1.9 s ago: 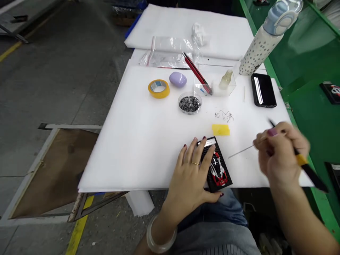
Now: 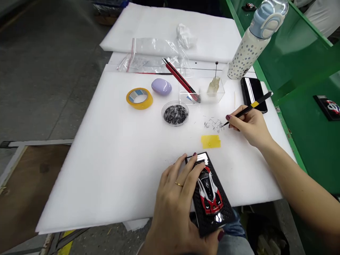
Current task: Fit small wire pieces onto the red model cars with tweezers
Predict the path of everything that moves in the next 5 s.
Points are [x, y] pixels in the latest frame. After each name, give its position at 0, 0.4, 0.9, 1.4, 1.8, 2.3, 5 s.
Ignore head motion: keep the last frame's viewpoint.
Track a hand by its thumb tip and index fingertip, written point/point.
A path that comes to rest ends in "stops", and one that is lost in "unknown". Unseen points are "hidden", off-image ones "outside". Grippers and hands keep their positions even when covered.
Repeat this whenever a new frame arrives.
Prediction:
black tweezers with yellow band: [250, 108] [251, 109] [260, 112] [258, 111] [261, 113] [245, 143] hidden
left hand: [210, 220]/[204, 165] [216, 227]/[201, 164] [215, 222]/[201, 165] [219, 227]/[202, 164] [221, 225]/[203, 165] [222, 234]/[202, 165] [225, 220]/[203, 163]
right hand: [221, 116]/[230, 120] [225, 117]/[234, 119] [235, 119]/[244, 122] [234, 118]/[243, 121] [234, 118]/[245, 122] [215, 146]/[231, 148] unknown

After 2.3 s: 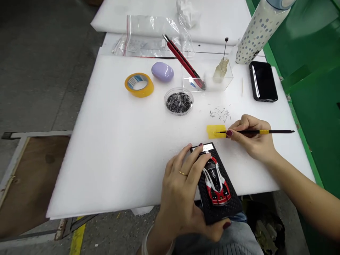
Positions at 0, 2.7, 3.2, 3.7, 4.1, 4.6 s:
red and white model car on black base: [216, 182] [215, 178] [214, 178] [234, 179] [244, 175] [327, 154]
black tweezers with yellow band: [257, 132] hidden hidden [302, 195] [285, 191] outside
left hand: [231, 222]/[210, 155] [238, 209]/[210, 153] [233, 225]/[212, 153] [263, 207]/[223, 154] [261, 184]/[236, 158] [224, 174]/[207, 151]

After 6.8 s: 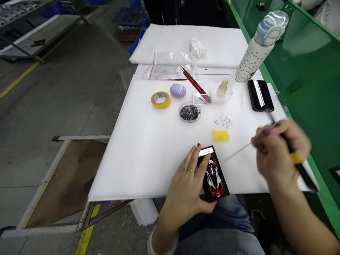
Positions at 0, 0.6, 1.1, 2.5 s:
red and white model car on black base: [214, 176] [213, 174] [214, 176] [213, 167]
black tweezers with yellow band: [294, 156] [258, 168] [281, 77] [249, 103]
thin glue applicator needle: [240, 150] [230, 163] [250, 67] [230, 76]
left hand: [213, 201]/[210, 153] [213, 200]/[210, 153] [212, 202]/[210, 155] [224, 211]/[210, 153]
right hand: [239, 126]/[241, 128] [235, 151]/[243, 162] [266, 53]/[267, 69] [227, 115]/[235, 115]

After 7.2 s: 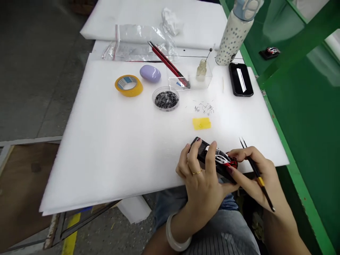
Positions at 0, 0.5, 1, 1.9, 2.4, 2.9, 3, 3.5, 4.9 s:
red and white model car on black base: [220, 160] [222, 163] [229, 179] [196, 187] [187, 173] [188, 197] [197, 167] [277, 116] hidden
black tweezers with yellow band: [258, 176] [274, 167] [287, 160] [289, 194] [262, 193] [242, 198] [253, 189] outside [300, 91]
left hand: [242, 171]/[214, 144] [235, 191]/[201, 159] [265, 219]/[226, 205] [236, 193]/[215, 223] [216, 177]/[229, 189] unknown
right hand: [231, 168]/[238, 165] [243, 165]/[259, 158] [259, 144]/[261, 147] [254, 177]/[247, 172] [217, 237]/[229, 187] [208, 246]/[223, 188] [219, 226]/[235, 177] [285, 139]/[315, 105] [298, 90]/[304, 92]

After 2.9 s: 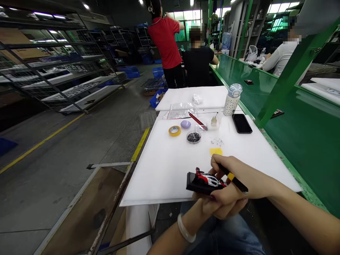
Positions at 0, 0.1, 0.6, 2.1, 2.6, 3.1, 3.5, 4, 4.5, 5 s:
red and white model car on black base: [206, 181] [211, 175] [246, 141] hidden [338, 178] [338, 178] [338, 178] [338, 178] hidden hidden
red and white model car on black base: [277, 113] [277, 113] [277, 113] [277, 113] [299, 116] [209, 180] stops
black tweezers with yellow band: [230, 176] [234, 171] [270, 138] [294, 127] [265, 154] [218, 199] [223, 121] [222, 119] [230, 139] [242, 172]
thin glue applicator needle: [216, 115] [216, 115] [216, 115] [216, 115] [216, 115] [216, 115] [216, 115] [215, 116] [218, 138] [222, 171]
right hand: [215, 197]/[222, 173] [221, 190]/[226, 167] [249, 150]/[260, 136] [291, 126]/[298, 127] [289, 119]/[294, 122] [207, 203]/[214, 189] [218, 114]/[219, 118] [214, 114]/[217, 115] unknown

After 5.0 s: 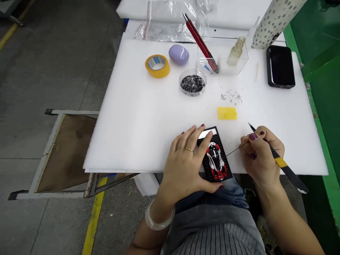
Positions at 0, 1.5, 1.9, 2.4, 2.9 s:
red and white model car on black base: [215, 157] [216, 159] [217, 160] [222, 161] [222, 156]
black tweezers with yellow band: [278, 159] hidden [281, 38] [301, 67] [256, 65]
thin glue applicator needle: [237, 148] hidden [257, 21] [251, 22] [251, 22]
left hand: [223, 184]/[211, 133] [223, 185]/[212, 138] [216, 193]/[211, 139] [227, 195]/[215, 136] [209, 148]/[215, 134]

